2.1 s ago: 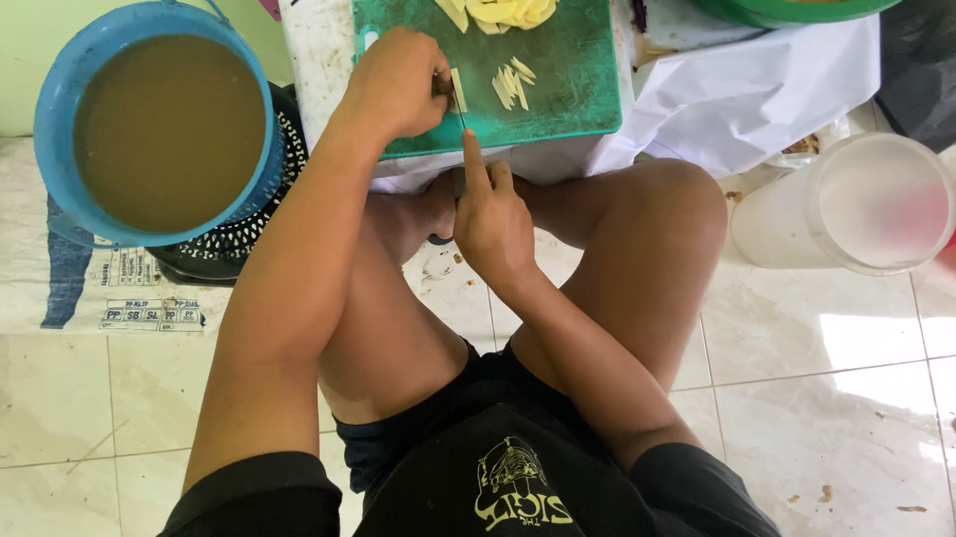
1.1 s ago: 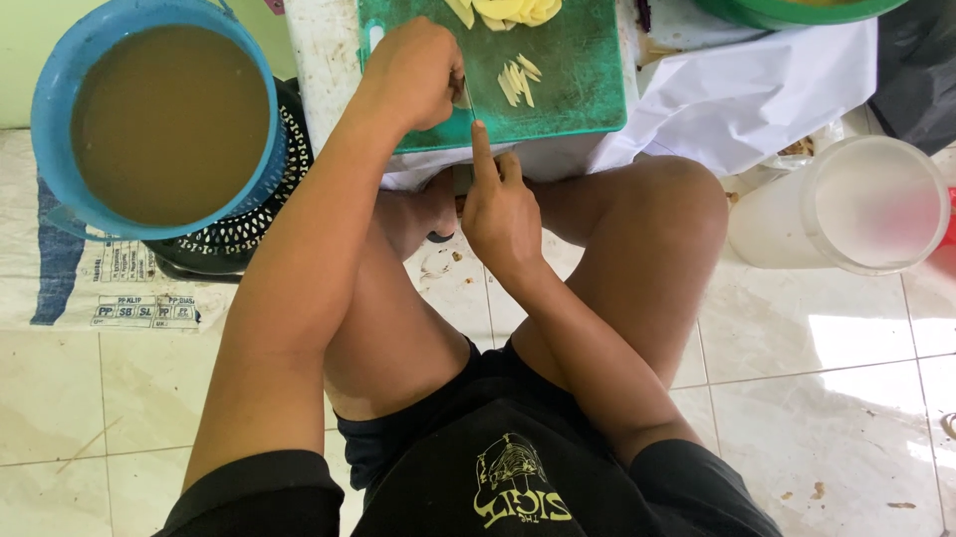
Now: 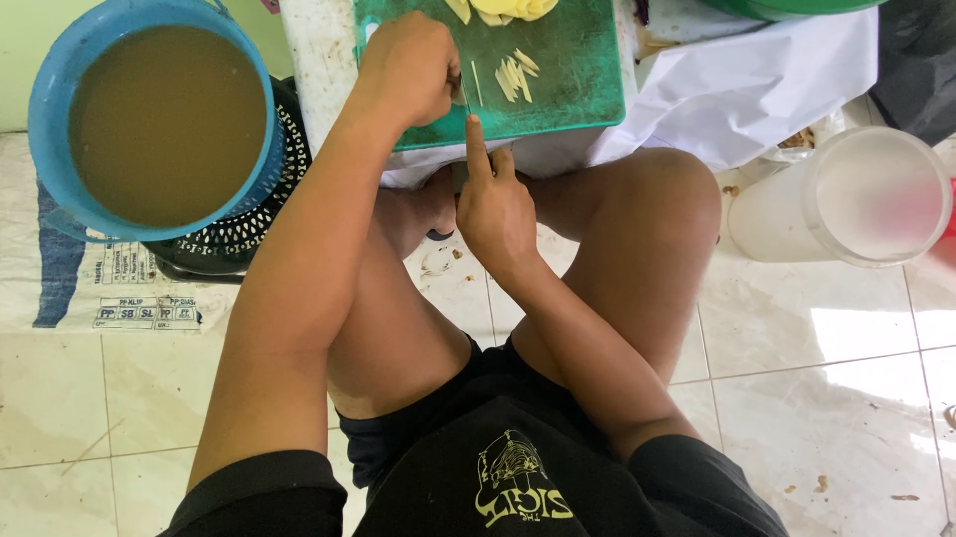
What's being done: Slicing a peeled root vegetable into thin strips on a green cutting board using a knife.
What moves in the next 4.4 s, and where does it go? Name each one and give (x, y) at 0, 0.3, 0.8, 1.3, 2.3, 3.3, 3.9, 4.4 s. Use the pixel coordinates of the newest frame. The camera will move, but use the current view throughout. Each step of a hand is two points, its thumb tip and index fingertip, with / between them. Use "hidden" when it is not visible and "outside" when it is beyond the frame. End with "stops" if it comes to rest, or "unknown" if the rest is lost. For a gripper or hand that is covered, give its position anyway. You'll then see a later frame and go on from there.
black-handled knife: (469, 109) (468, 111) (468, 104) (466, 109) (467, 105) (493, 92) (479, 93) (493, 95)
pale yellow vegetable slice: (459, 92) (458, 93) (457, 92) (457, 91) (459, 92) (460, 86) (471, 74) (478, 81)
left hand: (428, 84)/(447, 83) (430, 82)/(446, 80) (424, 87)/(440, 86) (424, 88)/(441, 82) (423, 88)/(438, 84) (425, 83)/(440, 88) (444, 80)/(455, 82) (454, 78)/(448, 89)
right hand: (480, 184)/(476, 121) (477, 187)/(477, 123) (480, 175)/(481, 112) (475, 180)/(476, 121) (473, 178)/(475, 115) (502, 164)/(505, 104) (486, 176)/(486, 108) (501, 164)/(502, 107)

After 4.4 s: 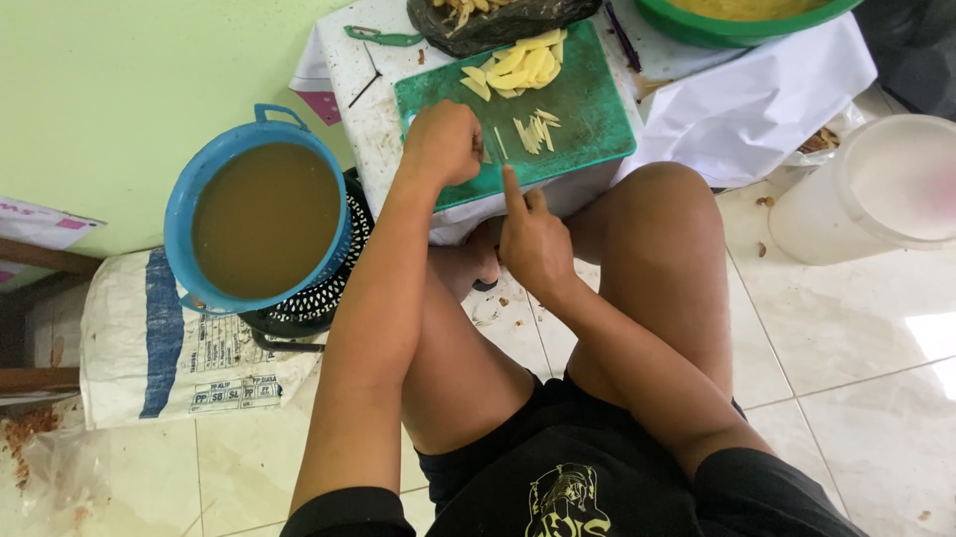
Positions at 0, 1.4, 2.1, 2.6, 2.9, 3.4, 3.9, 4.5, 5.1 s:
left hand: (465, 154)/(461, 163) (458, 157)/(471, 156) (463, 158)/(474, 158) (480, 155)/(473, 154) (468, 155)/(474, 152) (464, 157)/(469, 157) (460, 152)/(468, 147) (465, 153)/(473, 143) (447, 131)/(447, 134)

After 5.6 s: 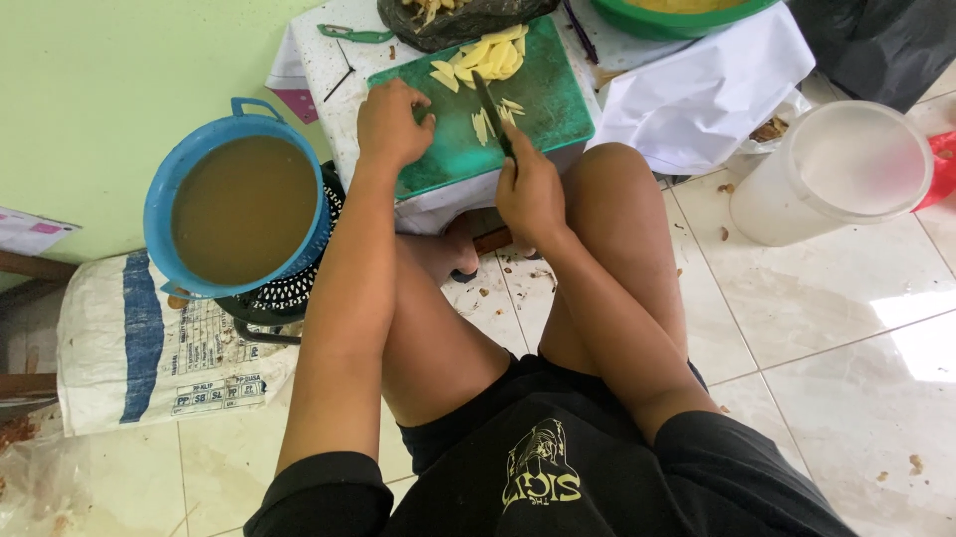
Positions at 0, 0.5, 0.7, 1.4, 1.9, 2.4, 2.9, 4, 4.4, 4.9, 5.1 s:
black-handled knife: (494, 116) (522, 119) (521, 127) (457, 155) (466, 150) (463, 152) (466, 152) (462, 153) (465, 139) (463, 154) (462, 152)
pale yellow vegetable slice: hidden hidden hidden (424, 119) (449, 142) stops
left hand: (426, 119)/(424, 111) (462, 99)/(458, 83) (464, 101)/(459, 92) (423, 130)/(412, 118) (445, 152)/(437, 139) (446, 145)/(444, 146) stops
right hand: (512, 168)/(509, 123) (530, 168)/(533, 124) (536, 167)/(536, 126) (481, 197)/(472, 163) (489, 194)/(479, 158) (483, 201)/(473, 158) (482, 208)/(471, 158) (480, 209)/(470, 157) (481, 198)/(475, 146) (481, 210)/(472, 160) (478, 207)/(467, 153)

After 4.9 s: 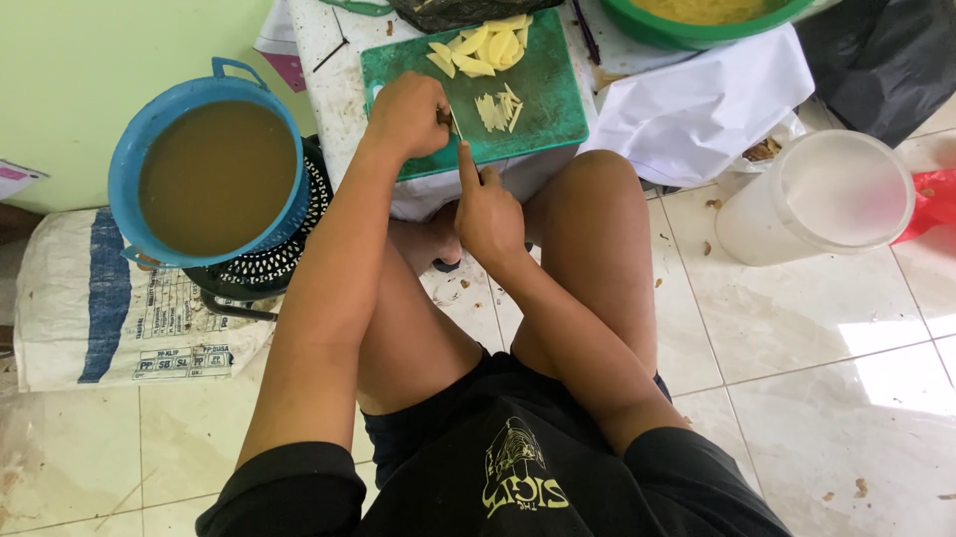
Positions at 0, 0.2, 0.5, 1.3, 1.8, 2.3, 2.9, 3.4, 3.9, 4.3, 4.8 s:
black-handled knife: (460, 139) (458, 137) (461, 124) (459, 138) (471, 127) (458, 138) (458, 138) (457, 133) (461, 126) (456, 136) (498, 122)
left hand: (431, 127)/(439, 125) (435, 128)/(439, 125) (430, 126)/(441, 126) (432, 124)/(440, 121) (429, 126)/(437, 127) (422, 127)/(429, 126) (426, 128)/(437, 123) (426, 125)/(438, 122) (432, 125)/(439, 123) (412, 111)/(417, 108) (465, 115)/(477, 101)
right hand: (473, 199)/(469, 146) (470, 195)/(464, 137) (472, 185)/(470, 130) (471, 199)/(467, 142) (479, 188)/(479, 135) (472, 200)/(468, 147) (469, 201)/(467, 145) (467, 196)/(465, 140) (476, 185)/(473, 134) (476, 189)/(468, 145) (508, 173)/(498, 132)

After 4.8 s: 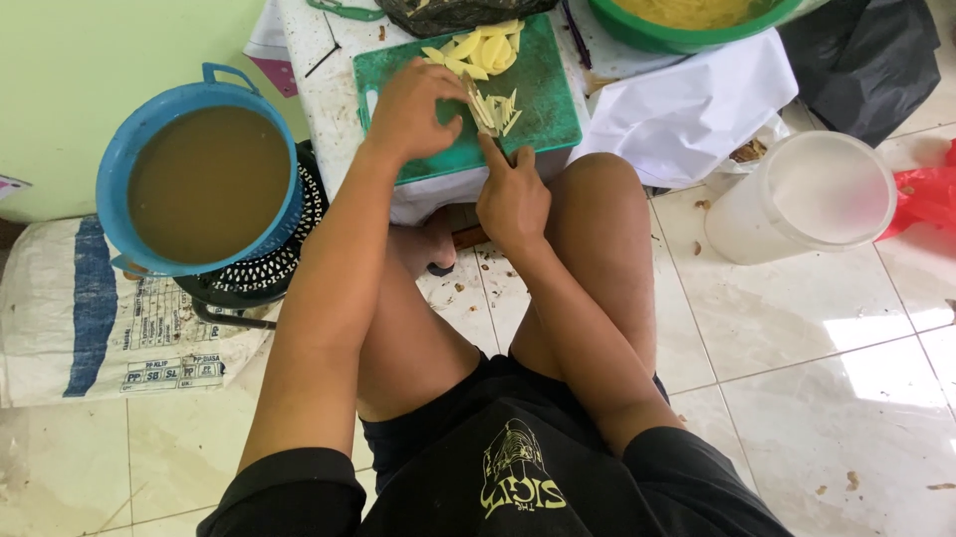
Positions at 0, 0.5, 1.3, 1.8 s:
black-handled knife: (485, 127) (491, 140) (529, 109) (530, 120)
left hand: (454, 121)/(464, 106) (472, 132)/(485, 128) (444, 61)/(448, 61) (440, 66)/(445, 69)
right hand: (497, 177)/(486, 136) (496, 187)/(484, 141) (530, 165)/(540, 118) (535, 168)/(545, 125)

